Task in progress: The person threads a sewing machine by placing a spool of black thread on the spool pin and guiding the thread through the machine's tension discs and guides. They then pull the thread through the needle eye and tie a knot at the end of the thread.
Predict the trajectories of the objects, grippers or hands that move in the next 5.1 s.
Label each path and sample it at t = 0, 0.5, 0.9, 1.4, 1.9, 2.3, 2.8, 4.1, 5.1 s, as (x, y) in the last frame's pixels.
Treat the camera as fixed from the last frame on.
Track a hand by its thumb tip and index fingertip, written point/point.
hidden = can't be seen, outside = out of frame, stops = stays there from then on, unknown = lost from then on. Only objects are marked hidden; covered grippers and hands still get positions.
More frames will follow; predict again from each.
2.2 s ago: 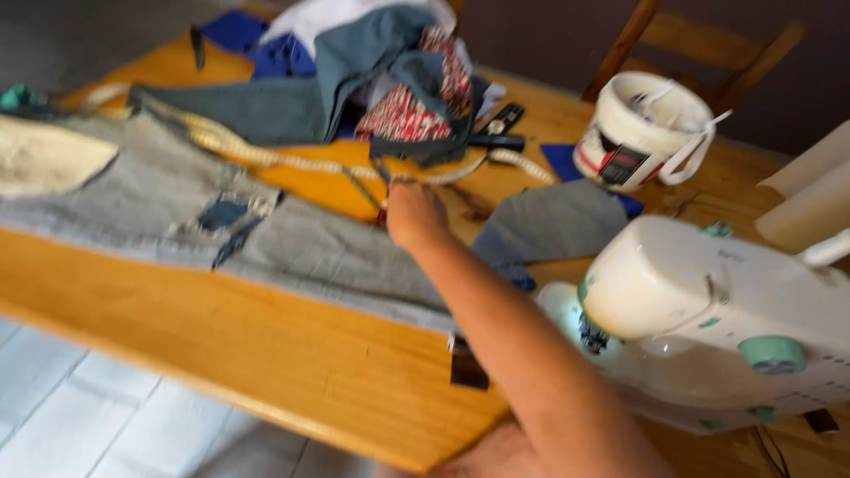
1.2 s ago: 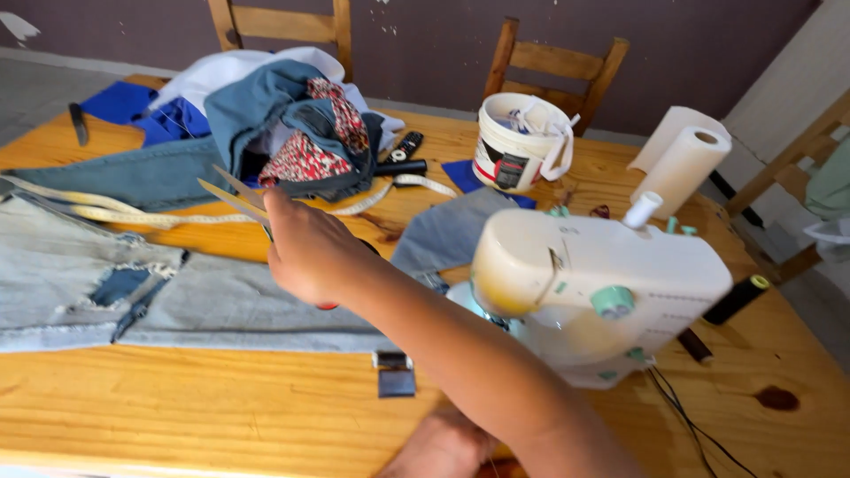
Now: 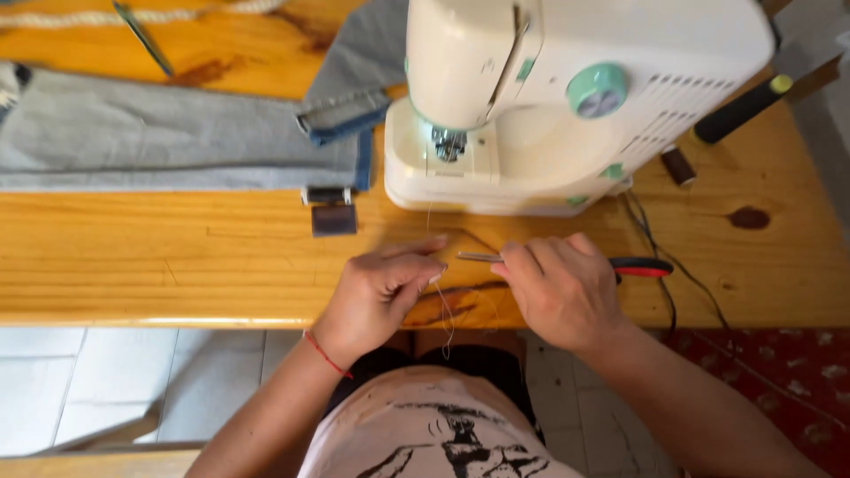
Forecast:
red and black scissors: (591, 266) (578, 268) (613, 255) (605, 238) stops
white sewing thread: (429, 236) (436, 241) (433, 232) (428, 215) (422, 202) (429, 205) (431, 212) (453, 152) (456, 140)
left hand: (433, 275)/(451, 272) (438, 280)/(444, 289) (454, 295)/(444, 292) (457, 316)/(427, 300) (453, 318)/(413, 288) (449, 312)/(409, 291) (329, 207)/(352, 196) (444, 149)/(449, 155) (447, 153)/(455, 148)
right hand: (496, 265)/(509, 259) (478, 265)/(491, 264) (536, 250)/(515, 239) (473, 260)/(481, 235) (423, 231)/(428, 204) (435, 213)/(433, 210) (437, 214)/(439, 219) (458, 193)/(458, 158) (462, 195)/(460, 145)

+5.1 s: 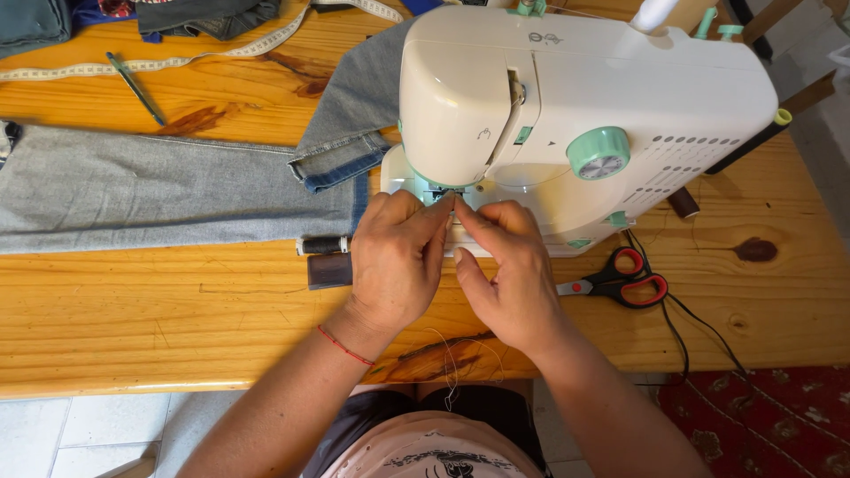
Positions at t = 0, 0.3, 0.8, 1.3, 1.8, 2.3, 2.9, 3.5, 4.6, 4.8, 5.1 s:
white sewing thread: (453, 198) (448, 194) (432, 192) (426, 190) (423, 210) (398, 223) (434, 220) (442, 219) (448, 210) stops
left hand: (444, 212)/(452, 207) (440, 198)/(444, 195) (426, 187)/(427, 190) (418, 193)/(421, 191) (387, 200)/(384, 142) (363, 193)/(396, 143) (435, 220)/(432, 221) (435, 222)/(434, 227) (439, 208)/(441, 206) stops
right hand: (461, 251)/(457, 202) (472, 221)/(452, 188) (522, 162)/(499, 161) (506, 166)/(489, 161) (429, 233)/(430, 207) (409, 223)/(408, 220) (453, 221)/(441, 223) (467, 212)/(452, 216) (453, 252)/(453, 214) stops

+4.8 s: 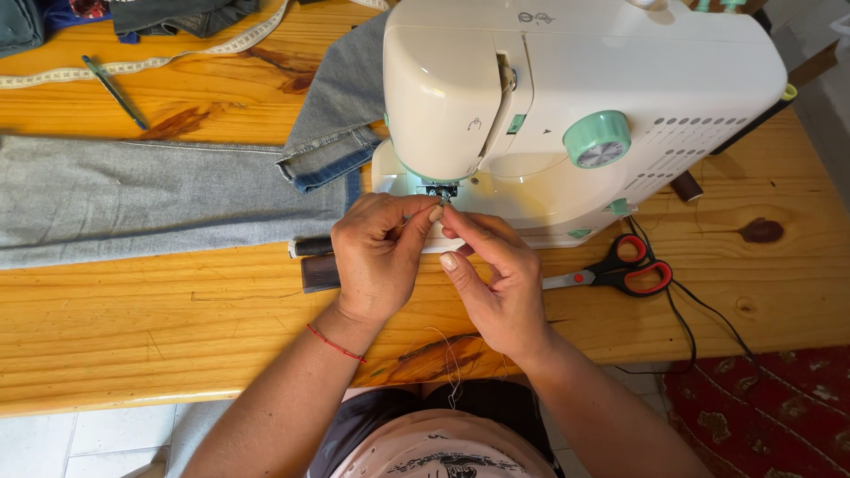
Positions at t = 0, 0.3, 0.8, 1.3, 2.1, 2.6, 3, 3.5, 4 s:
right hand: (446, 252)/(446, 207) (453, 254)/(449, 212) (447, 254)/(445, 210) (447, 254)/(448, 207) (462, 231)/(450, 190) (474, 215)/(441, 178) stops

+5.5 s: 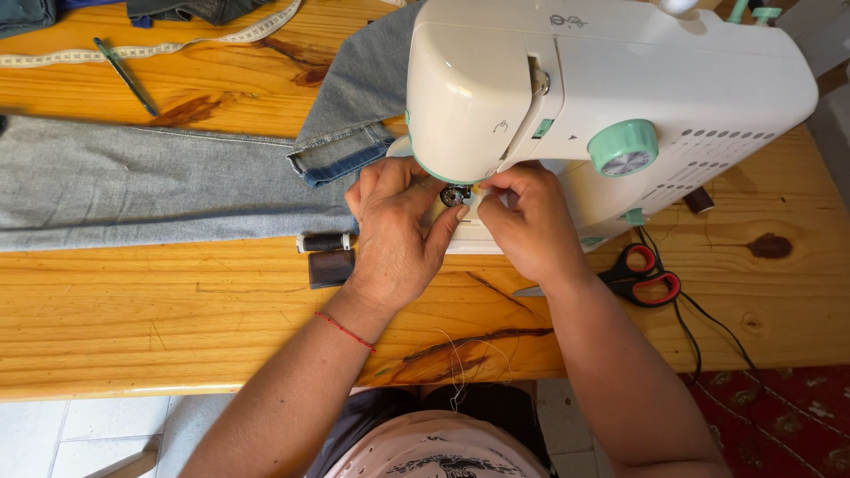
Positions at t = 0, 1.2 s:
left hand: (463, 209)/(447, 183) (436, 174)/(421, 177)

